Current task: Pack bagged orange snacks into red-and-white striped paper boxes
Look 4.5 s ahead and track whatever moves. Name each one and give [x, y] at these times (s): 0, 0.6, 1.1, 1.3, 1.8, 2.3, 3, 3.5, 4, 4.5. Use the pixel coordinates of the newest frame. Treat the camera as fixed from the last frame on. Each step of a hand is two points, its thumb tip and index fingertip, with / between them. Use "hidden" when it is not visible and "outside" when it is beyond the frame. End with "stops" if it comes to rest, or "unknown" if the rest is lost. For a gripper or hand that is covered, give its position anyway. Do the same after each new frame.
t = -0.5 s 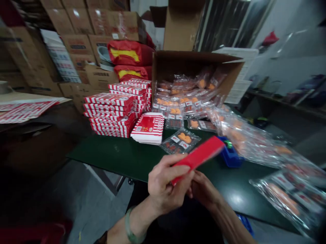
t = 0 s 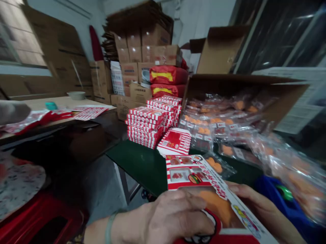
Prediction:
assembled red-and-white striped snack box: [206, 197] [139, 105] [144, 108] stops
flat red-and-white striped paper box: [175, 140] [175, 140] [175, 140] [175, 140] [175, 142] [179, 139] [229, 181] [224, 180] [216, 184] [210, 179]
left hand: [207, 243]/[223, 230] [150, 120]/[152, 121] [163, 114]/[162, 112] [173, 129]/[173, 122] [172, 164]/[181, 153] [179, 168]/[181, 149] [222, 184]/[214, 168] [218, 180]/[208, 168] [215, 183]/[208, 170] [191, 171]/[185, 153]
right hand: [225, 184]/[215, 187] [188, 160]/[183, 158] unknown

